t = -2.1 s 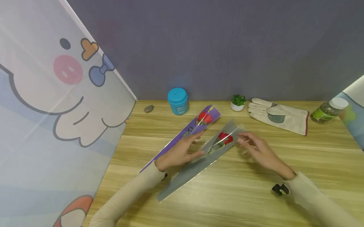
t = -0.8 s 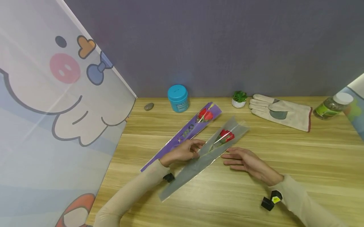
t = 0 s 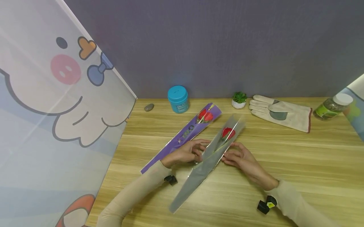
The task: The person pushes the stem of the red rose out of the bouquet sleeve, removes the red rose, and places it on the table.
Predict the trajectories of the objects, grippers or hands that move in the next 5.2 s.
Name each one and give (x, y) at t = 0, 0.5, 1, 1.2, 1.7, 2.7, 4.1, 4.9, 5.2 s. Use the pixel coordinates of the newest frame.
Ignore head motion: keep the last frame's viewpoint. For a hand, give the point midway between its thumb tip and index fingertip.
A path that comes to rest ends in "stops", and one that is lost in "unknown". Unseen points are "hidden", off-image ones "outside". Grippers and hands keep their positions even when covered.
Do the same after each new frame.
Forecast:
red rose with long stem: (228, 134) (232, 131) (234, 129) (233, 129) (234, 129) (238, 121) (266, 93) (278, 91) (276, 91)
grey translucent bouquet sleeve: (209, 160) (212, 160) (214, 161) (215, 162) (215, 162) (220, 151) (243, 119) (251, 117) (250, 117)
left hand: (206, 154) (211, 151) (215, 151) (215, 151) (216, 151) (215, 147) (213, 158) stops
right hand: (230, 151) (229, 149) (228, 147) (228, 147) (228, 147) (234, 141) (260, 111) (269, 111) (267, 111)

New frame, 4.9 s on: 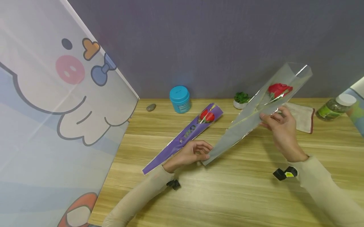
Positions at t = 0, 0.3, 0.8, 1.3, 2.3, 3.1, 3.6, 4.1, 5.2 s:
red rose with long stem: (279, 91) (277, 91) (275, 91) (272, 93) (271, 91) (274, 87) (273, 86) (276, 86) (287, 84)
grey translucent bouquet sleeve: (252, 117) (251, 117) (249, 117) (245, 121) (243, 122) (244, 120) (244, 120) (246, 118) (253, 117)
right hand: (270, 111) (268, 111) (264, 113) (261, 117) (252, 121) (252, 118) (253, 117) (255, 115) (264, 115)

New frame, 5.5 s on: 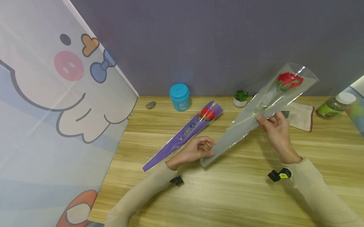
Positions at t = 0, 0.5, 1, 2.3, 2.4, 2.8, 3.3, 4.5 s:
red rose with long stem: (289, 81) (287, 81) (285, 82) (282, 79) (282, 79) (279, 78) (280, 76) (292, 72)
grey translucent bouquet sleeve: (254, 115) (252, 115) (251, 115) (247, 119) (247, 119) (243, 121) (242, 121) (247, 118)
right hand: (265, 113) (263, 113) (261, 114) (253, 121) (253, 121) (248, 124) (245, 126) (251, 123)

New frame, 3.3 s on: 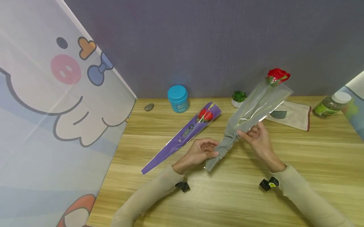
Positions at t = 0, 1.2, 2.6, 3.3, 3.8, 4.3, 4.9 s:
red rose with long stem: (277, 77) (288, 73) (289, 65) (277, 63) (280, 65) (279, 64) (275, 63)
grey translucent bouquet sleeve: (241, 122) (246, 119) (247, 115) (243, 117) (244, 116) (243, 117) (239, 119)
right hand: (244, 126) (250, 123) (248, 122) (247, 120) (247, 120) (244, 123) (239, 126)

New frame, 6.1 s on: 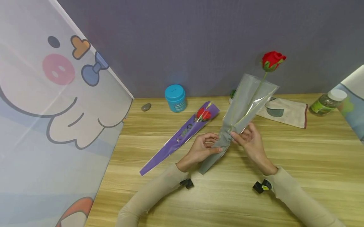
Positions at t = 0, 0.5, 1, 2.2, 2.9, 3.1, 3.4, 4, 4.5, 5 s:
red rose with long stem: (272, 61) (271, 60) (279, 58) (281, 53) (256, 64) (256, 66) (260, 70) (265, 74) (272, 82) (274, 84)
grey translucent bouquet sleeve: (237, 119) (236, 120) (241, 120) (238, 123) (233, 125) (233, 125) (234, 125) (231, 127) (231, 131) (232, 132)
right hand: (237, 128) (236, 129) (241, 130) (239, 128) (237, 127) (237, 128) (241, 126) (280, 104) (276, 97) unknown

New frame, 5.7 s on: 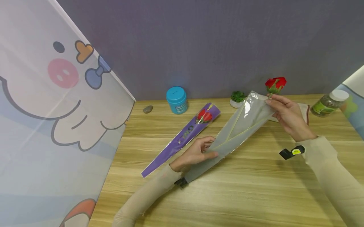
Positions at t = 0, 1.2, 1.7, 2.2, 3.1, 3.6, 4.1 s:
red rose with long stem: (275, 85) (330, 64) (339, 66) (349, 68) (264, 116) (262, 123) (262, 124)
grey translucent bouquet sleeve: (233, 134) (223, 141) (218, 142) (214, 143) stops
left hand: (221, 152) (208, 148) (205, 148) (203, 149) (203, 149) (202, 149) (198, 147)
right hand: (273, 99) (318, 79) unknown

